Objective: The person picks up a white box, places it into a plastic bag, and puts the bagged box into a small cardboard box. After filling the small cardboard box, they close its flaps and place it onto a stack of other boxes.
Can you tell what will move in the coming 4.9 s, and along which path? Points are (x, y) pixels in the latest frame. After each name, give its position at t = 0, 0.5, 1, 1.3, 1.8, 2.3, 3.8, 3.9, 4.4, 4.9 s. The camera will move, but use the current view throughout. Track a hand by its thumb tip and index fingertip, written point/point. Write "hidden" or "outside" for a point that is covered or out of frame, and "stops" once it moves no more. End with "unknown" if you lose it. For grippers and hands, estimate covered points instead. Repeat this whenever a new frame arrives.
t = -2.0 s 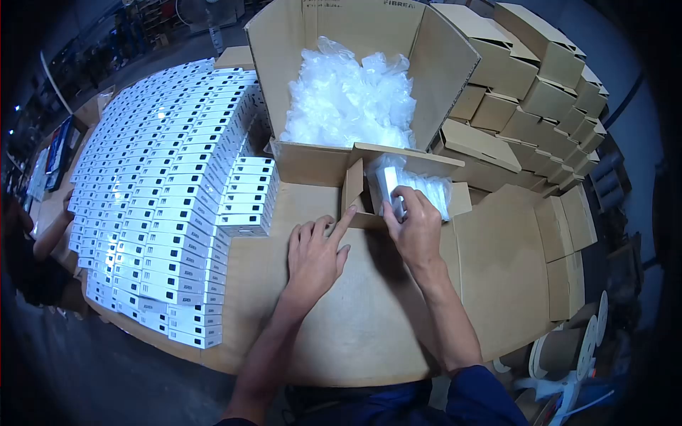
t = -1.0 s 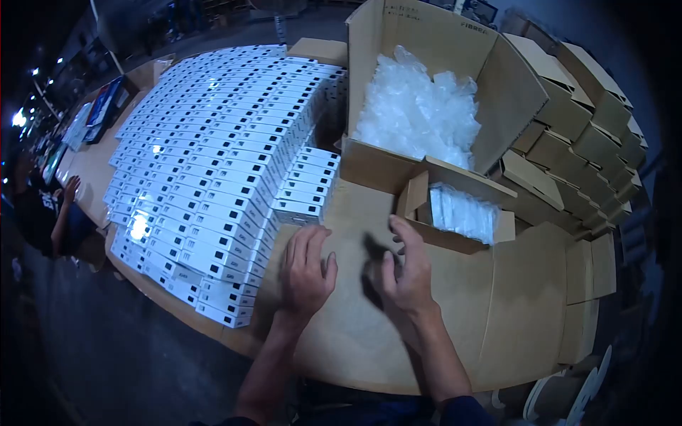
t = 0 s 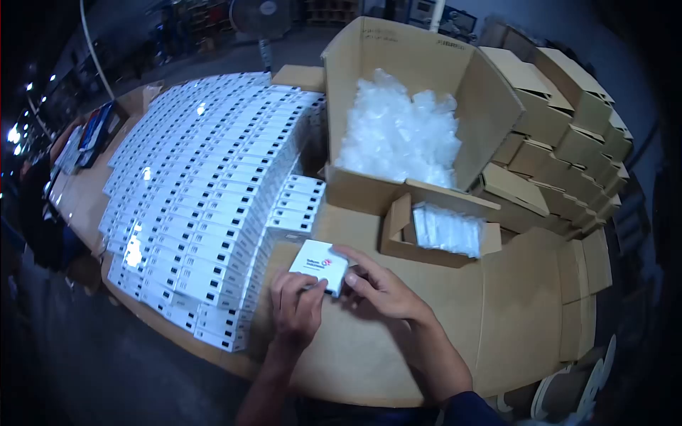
small white box with logo: (319, 266) (456, 164) (467, 107) (472, 107) (445, 124) (465, 112) (446, 343) (449, 340) (480, 347) (443, 340)
clear plastic bag: hidden hidden (388, 87) (401, 60) (422, 97) (434, 105) (398, 332) (403, 335) (417, 348) (419, 363)
left hand: (318, 292)/(324, 284) (395, 146)/(394, 139) (381, 75)/(373, 73) (395, 45)/(390, 44) (403, 65)/(402, 63) (419, 81)/(415, 82) (380, 329)/(379, 319) (405, 356)/(401, 335) (417, 376)/(413, 340) (418, 375)/(418, 336)
right hand: (346, 280)/(336, 252) (456, 184)/(447, 174) (457, 123)/(452, 107) (457, 118)/(459, 101) (426, 122)/(432, 120) (471, 116)/(456, 105) (432, 357)/(425, 356) (434, 356)/(428, 356) (481, 359)/(487, 346) (459, 354)/(459, 350)

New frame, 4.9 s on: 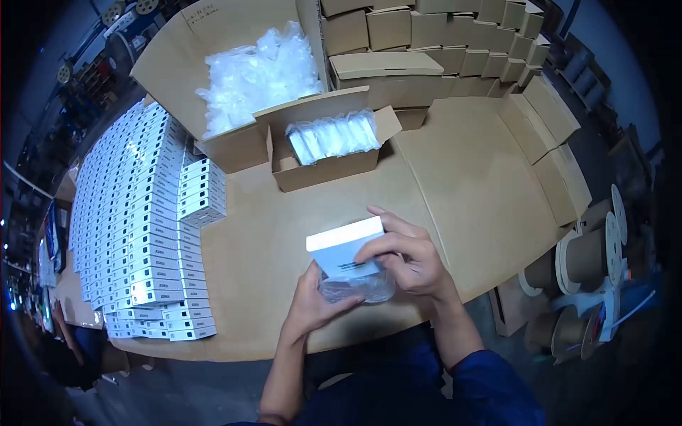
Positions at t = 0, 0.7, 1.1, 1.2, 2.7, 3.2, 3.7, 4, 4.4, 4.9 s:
small white box with logo: (346, 249) (349, 247) (329, 248) (332, 249) (324, 260) (329, 271) (332, 266) (328, 263) (308, 157) (281, 137)
clear plastic bag: (357, 284) (345, 271) (334, 267) (333, 268) (322, 260) (324, 270) (332, 266) (328, 263) (305, 154) (279, 136)
left hand: (361, 298)/(342, 255) (347, 284)/(331, 246) (308, 260)/(315, 243) (307, 259)/(316, 243) (302, 245)/(302, 235) (305, 253)/(296, 237) (320, 276)/(317, 258) (320, 274)/(316, 257) (270, 203)/(271, 174) (274, 206)/(263, 172)
right hand: (374, 259)/(361, 254) (380, 242)/(355, 238) (366, 255)/(367, 240) (364, 253)/(364, 245) (341, 269)/(329, 246) (340, 274)/(337, 253) (341, 271)/(337, 251) (347, 270)/(342, 253) (325, 170)/(334, 160) (283, 152)/(292, 152)

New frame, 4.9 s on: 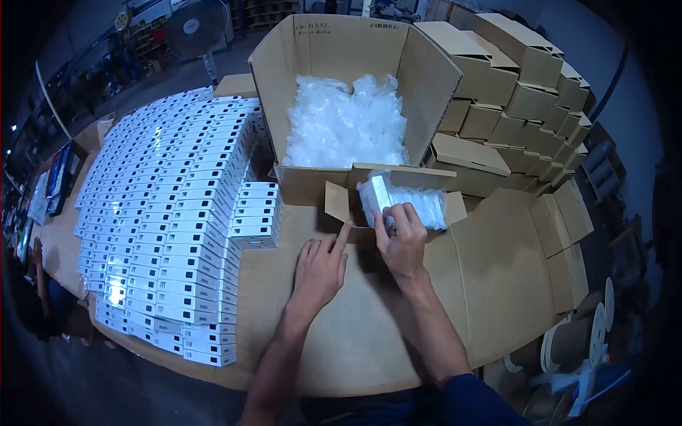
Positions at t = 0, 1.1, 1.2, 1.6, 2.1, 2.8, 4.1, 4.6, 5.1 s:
small white box with logo: hidden hidden hidden (254, 250) (321, 229) (401, 95) (397, 89) (439, 261) (428, 306)
clear plastic bag: hidden hidden hidden hidden hidden (361, 87) (370, 102) (407, 291) (388, 309)
left hand: (344, 257)/(347, 224) (272, 269)/(258, 236) (270, 269)/(255, 236) (257, 266)/(253, 246) (321, 269)/(318, 246) (352, 83)/(347, 84) (369, 69)/(353, 63) (401, 289)/(384, 260) (350, 284)/(327, 252)
right hand: (377, 213)/(386, 216) (306, 257)/(289, 223) (300, 253)/(281, 217) (295, 246)/(275, 210) (331, 236)/(315, 235) (389, 106)/(388, 88) (383, 102)/(386, 92) (430, 287)/(425, 278) (414, 324)/(414, 321)

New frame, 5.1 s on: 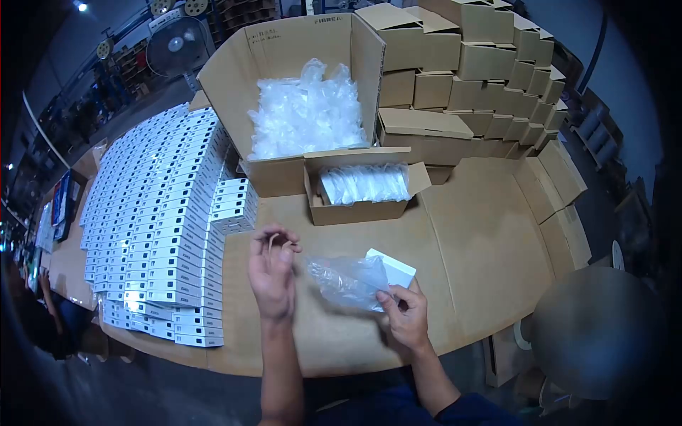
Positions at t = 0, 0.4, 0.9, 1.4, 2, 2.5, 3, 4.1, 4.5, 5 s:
small white box with logo: (390, 276) (390, 274) (384, 290) (394, 277) (412, 259) (362, 254) (364, 258) (352, 288) stops
clear plastic bag: (347, 281) (358, 287) (344, 279) (351, 267) (350, 286) (357, 294) (356, 292) (354, 284) stops
left hand: (294, 252)/(271, 224) (345, 281)/(337, 272) (316, 233)/(304, 215) (347, 282)/(336, 262) (357, 297)/(352, 283) (360, 301)/(351, 278) (357, 299)/(351, 276) (320, 281)/(334, 260) (313, 275)/(320, 250) (330, 277)/(343, 277)
right hand: (376, 295)/(377, 293) (377, 295)/(380, 289) (372, 309)/(371, 308) (378, 291)/(376, 288) (420, 279)/(420, 266) (387, 263)/(366, 251) (385, 249)/(387, 232) (381, 272)/(372, 267) (359, 289)/(364, 262) (375, 272)/(366, 273)

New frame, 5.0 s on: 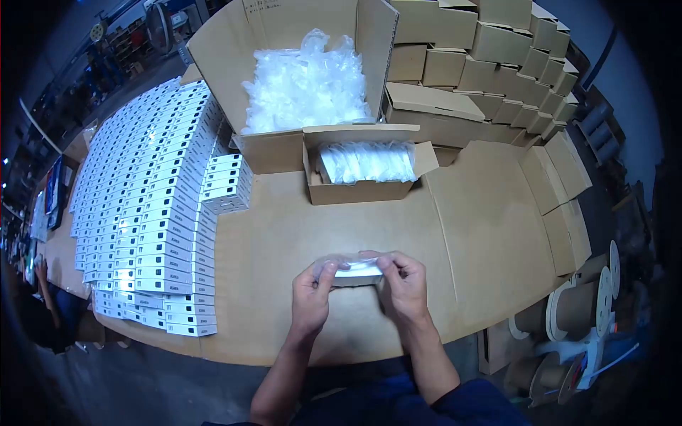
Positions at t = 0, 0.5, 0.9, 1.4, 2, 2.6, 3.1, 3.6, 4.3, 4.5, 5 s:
small white box with logo: (356, 272) (356, 276) (358, 276) (342, 268) (321, 155) (315, 155) (313, 164) stops
clear plastic bag: (354, 268) (353, 271) (355, 275) (338, 269) (319, 153) (315, 152) (313, 162) stops
small white box with logo: hidden hidden hidden hidden hidden hidden hidden (213, 198) (243, 212) (254, 180) (357, 31)
left hand: (329, 263)/(344, 263) (318, 258)/(328, 254) (350, 287)/(349, 255) (338, 282)/(343, 261) (305, 214)/(303, 177) (295, 215)/(300, 184) (285, 219)/(286, 186) (237, 222)/(220, 193) (253, 240)/(250, 224) (267, 215)/(262, 197) (325, 78)/(318, 67)
right hand: (378, 259)/(368, 259) (366, 285)/(364, 264) (368, 289)/(366, 268) (366, 283)/(365, 271) (326, 164)/(333, 156) (306, 167)/(315, 165) (311, 194)/(314, 168) (253, 203)/(239, 177) (257, 215)/(252, 195) (267, 194)/(254, 192) (345, 51)/(342, 21)

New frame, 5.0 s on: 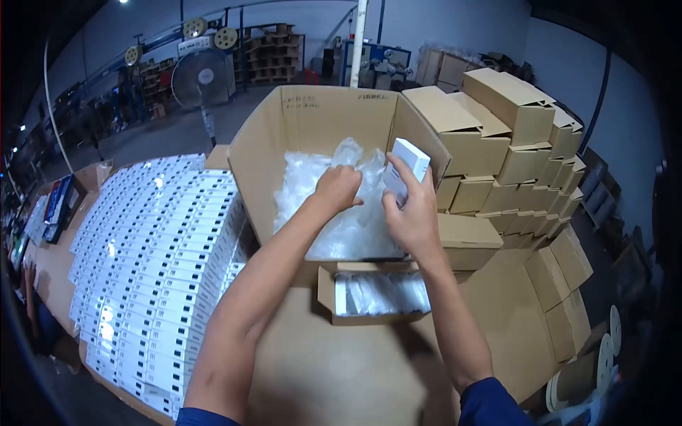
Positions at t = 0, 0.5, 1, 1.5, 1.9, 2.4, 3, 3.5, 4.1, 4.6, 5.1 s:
small white box with logo: (406, 170) (394, 160) (393, 224) (380, 358) (383, 376) (394, 375) (397, 380) (415, 376) (442, 367) (385, 392) (383, 378)
clear plastic bag: (350, 163) (344, 151) (336, 260) (352, 389) (360, 413) (361, 398) (364, 402) (370, 369) (369, 393) (368, 406) (366, 403)
left hand: (356, 198)/(350, 185) (337, 167)/(332, 167) (309, 274)/(304, 283) (344, 402)/(338, 370) (360, 416)/(360, 400) (324, 405)/(313, 379) (363, 382)/(357, 385) (351, 388)/(352, 381) (365, 404)/(361, 394) (377, 409)/(369, 391) (372, 408)/(363, 384)
right hand: (392, 192)/(392, 156) (356, 177)/(381, 149) (398, 227)/(376, 241) (370, 384)/(375, 373) (385, 404)/(385, 395) (392, 401)/(394, 391) (390, 402)/(396, 396) (400, 389)/(398, 390) (451, 377)/(443, 367) (409, 402)/(397, 404) (384, 395)/(392, 384)

